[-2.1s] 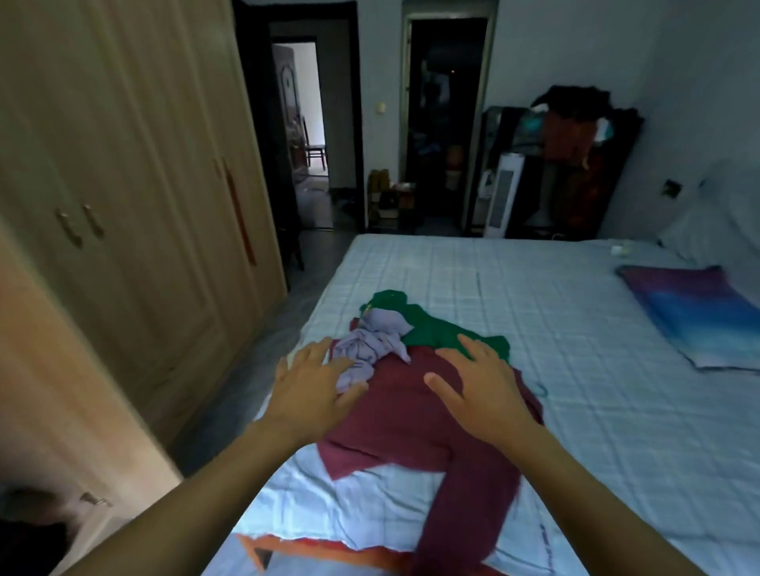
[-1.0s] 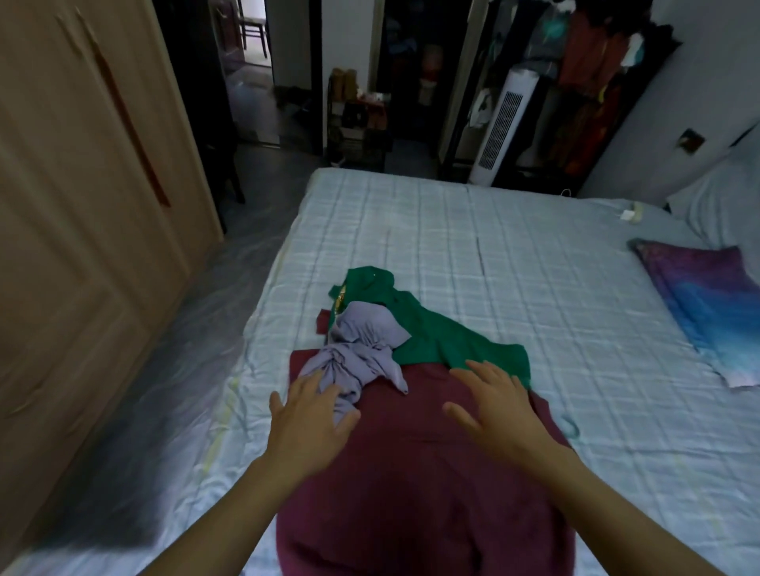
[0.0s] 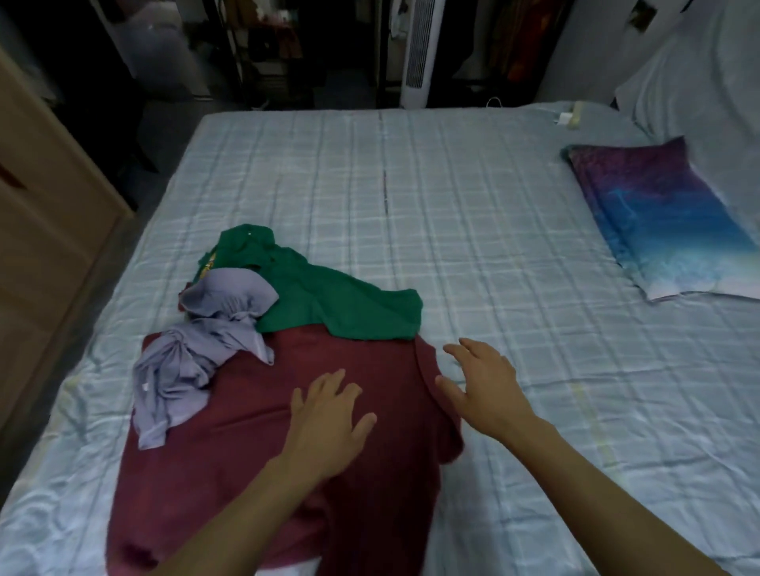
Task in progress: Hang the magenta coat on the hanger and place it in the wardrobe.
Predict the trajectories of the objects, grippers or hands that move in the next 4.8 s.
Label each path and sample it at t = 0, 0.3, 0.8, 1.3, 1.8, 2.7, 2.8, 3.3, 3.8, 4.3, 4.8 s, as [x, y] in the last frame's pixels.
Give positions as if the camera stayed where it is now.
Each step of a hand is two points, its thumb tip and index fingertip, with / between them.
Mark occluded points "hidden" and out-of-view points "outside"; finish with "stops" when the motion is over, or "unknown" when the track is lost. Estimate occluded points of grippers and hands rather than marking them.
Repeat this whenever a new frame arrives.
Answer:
magenta coat with teal hanger: [267, 445] [267, 445] [267, 445] [267, 445] [318, 433] [350, 433] [365, 430] [526, 340] [703, 308] [611, 364] [616, 349]
left hand: [374, 412]/[361, 384] [407, 399]/[395, 370] [422, 397]/[423, 370] [418, 408]/[428, 381] [424, 360]/[440, 355] [429, 343]/[437, 342] [437, 330]/[447, 331] [579, 161]/[590, 145] [634, 45]/[660, 24] [532, 129]/[558, 111] [482, 127]/[498, 131]
right hand: [437, 374]/[445, 341] [450, 384]/[455, 359] [425, 426]/[443, 395] [434, 413]/[450, 390] [422, 425]/[424, 394] [455, 413]/[455, 391] [469, 404]/[468, 385] [725, 267]/[724, 212] outside outside outside

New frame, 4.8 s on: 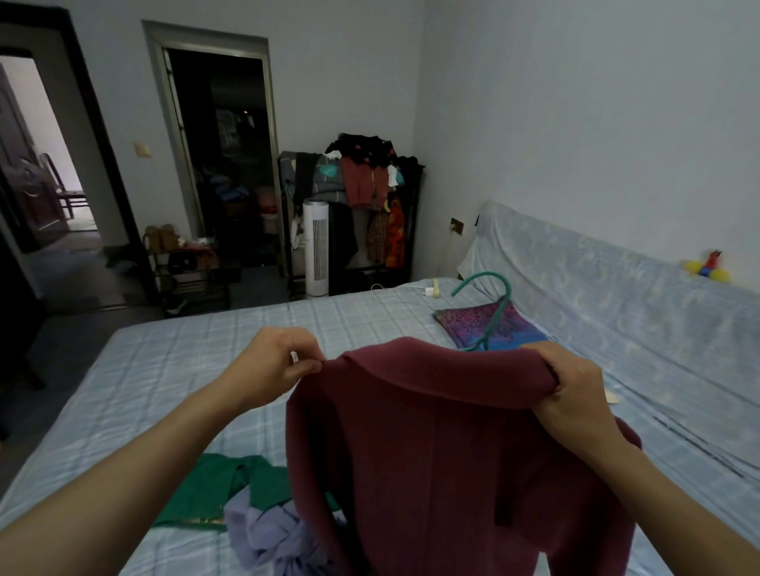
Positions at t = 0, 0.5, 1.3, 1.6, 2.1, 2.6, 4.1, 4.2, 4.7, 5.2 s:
magenta coat with teal hanger: [439, 481] [426, 493] [398, 495] [386, 487] [365, 476] [369, 485] outside outside hidden hidden
left hand: [316, 364]/[322, 368] [380, 362]/[380, 366] [360, 375]/[365, 359] [335, 375]/[340, 359] [318, 374]/[321, 357] [325, 373]/[330, 353] unknown
right hand: [530, 380]/[512, 353] [470, 380]/[464, 366] [438, 380]/[453, 348] [435, 410]/[443, 333] [477, 374]/[475, 376] [428, 355]/[416, 345] unknown

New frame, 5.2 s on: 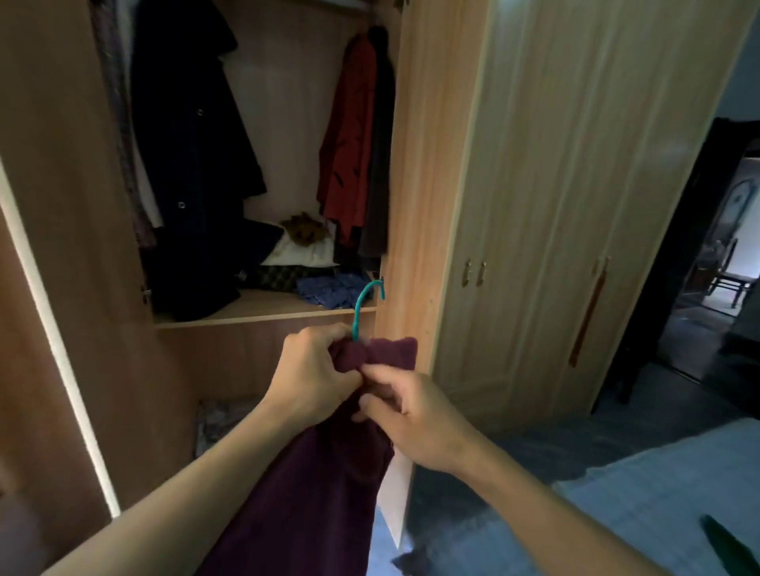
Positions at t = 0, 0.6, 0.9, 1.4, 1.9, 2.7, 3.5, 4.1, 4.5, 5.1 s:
magenta coat with teal hanger: [315, 493] [346, 405] [319, 366] [260, 282] [273, 211] [255, 141] [226, 102] [196, 67] [190, 86] [181, 100]
left hand: [353, 377]/[365, 350] [310, 339]/[330, 310] [292, 311]/[292, 278] [248, 244]/[245, 209] [246, 167]/[248, 149] [225, 85]/[227, 73] [206, 29]/[209, 20] outside [191, 33]/outside [179, 50]/[177, 16]
right hand: [358, 398]/[342, 370] [341, 337]/[337, 327] [319, 302]/[318, 290] [286, 228]/[287, 217] [285, 164]/[289, 152] [266, 93]/[266, 81] [232, 38]/[232, 31] outside [192, 18]/[196, 4] [181, 40]/[189, 30]

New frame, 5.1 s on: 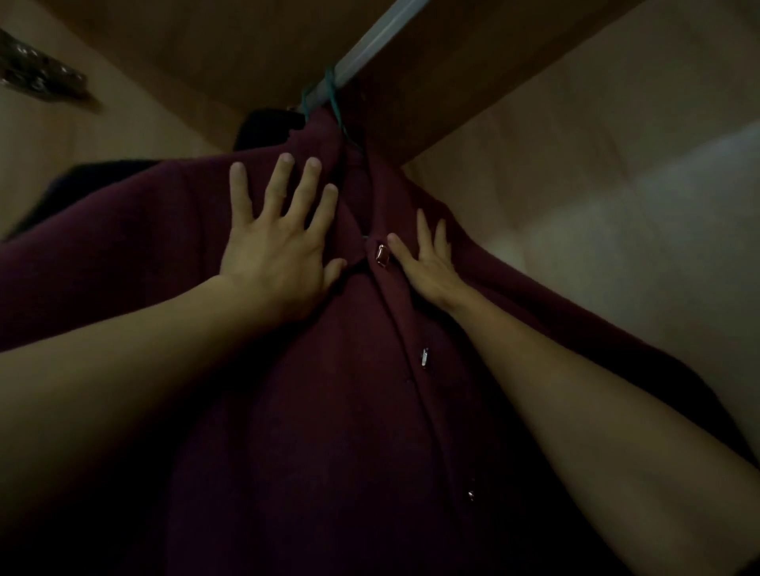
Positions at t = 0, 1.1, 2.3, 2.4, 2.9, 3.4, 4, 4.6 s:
magenta coat with teal hanger: [350, 392] [359, 405] [346, 442] stops
left hand: [349, 252]/[329, 175] [384, 394]/[402, 344] [482, 551]/[452, 440] [503, 569]/[466, 442] outside/[592, 476] unknown
right hand: [388, 237]/[419, 213] [425, 345]/[459, 311] [542, 452]/[554, 408] [566, 457]/[569, 411] [701, 508]/[718, 416] unknown

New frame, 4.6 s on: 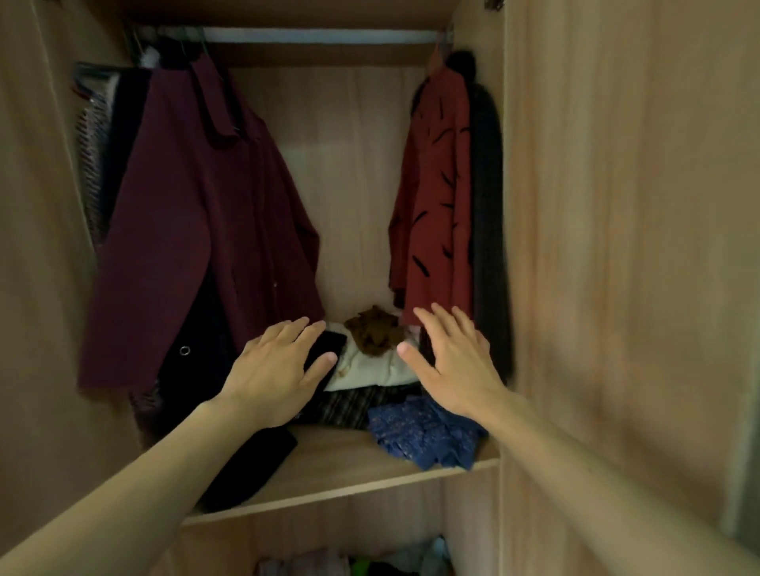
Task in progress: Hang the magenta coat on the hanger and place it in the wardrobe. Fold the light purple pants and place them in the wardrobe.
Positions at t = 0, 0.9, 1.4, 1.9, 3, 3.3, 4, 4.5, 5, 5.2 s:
left hand: [333, 353]/[325, 318] outside unknown
right hand: [404, 343]/[419, 305] outside unknown

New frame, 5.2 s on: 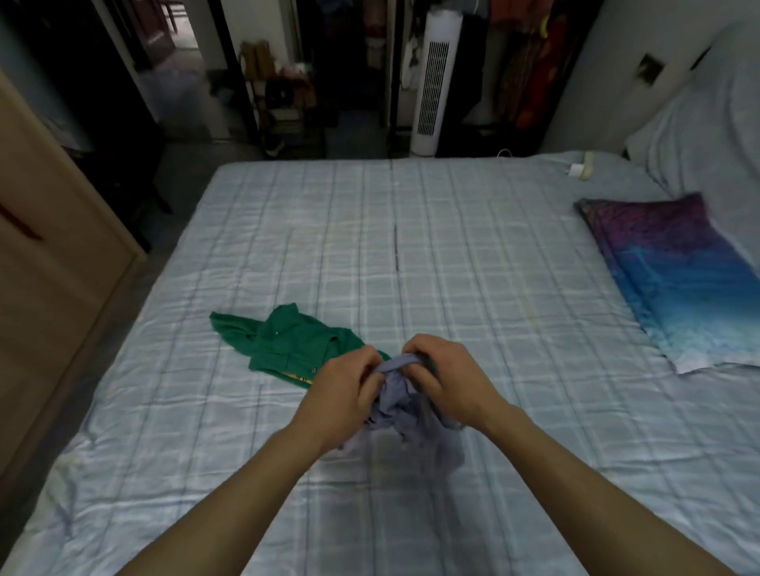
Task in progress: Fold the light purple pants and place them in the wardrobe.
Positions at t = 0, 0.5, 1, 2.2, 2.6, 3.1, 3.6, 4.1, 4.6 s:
light purple pants: [406, 416] [439, 487] [481, 472] [479, 452] outside outside outside outside outside
left hand: [381, 371]/[377, 375] [417, 397]/[418, 380] [406, 285]/[418, 294] [281, 328]/[289, 330] outside/[617, 495] [603, 399]/[644, 409] [451, 289]/[454, 278] [595, 434]/[514, 300] [497, 304]/[534, 305]
right hand: [409, 362]/[407, 363] [464, 319]/[452, 313] [541, 311]/[550, 308] [639, 279]/[631, 341] [572, 275]/[563, 327] [600, 280]/[594, 277] [555, 441]/[561, 328] [587, 270]/[592, 331] [597, 298]/[578, 325]

